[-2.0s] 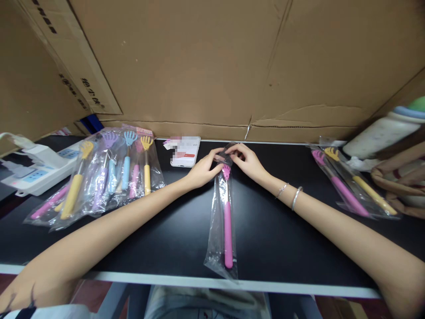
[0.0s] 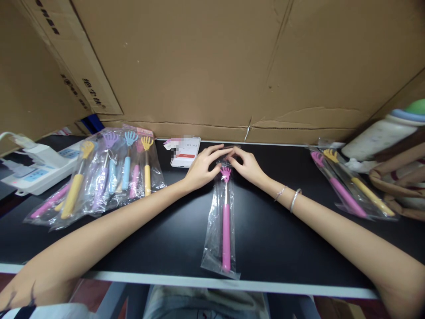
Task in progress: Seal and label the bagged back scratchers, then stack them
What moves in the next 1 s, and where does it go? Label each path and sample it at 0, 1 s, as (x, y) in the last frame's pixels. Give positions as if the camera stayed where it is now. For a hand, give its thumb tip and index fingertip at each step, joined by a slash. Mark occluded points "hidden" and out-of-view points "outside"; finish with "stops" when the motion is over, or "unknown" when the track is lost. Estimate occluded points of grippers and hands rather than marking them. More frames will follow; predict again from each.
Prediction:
left hand: (219, 164)/(231, 151) (218, 162)/(222, 162)

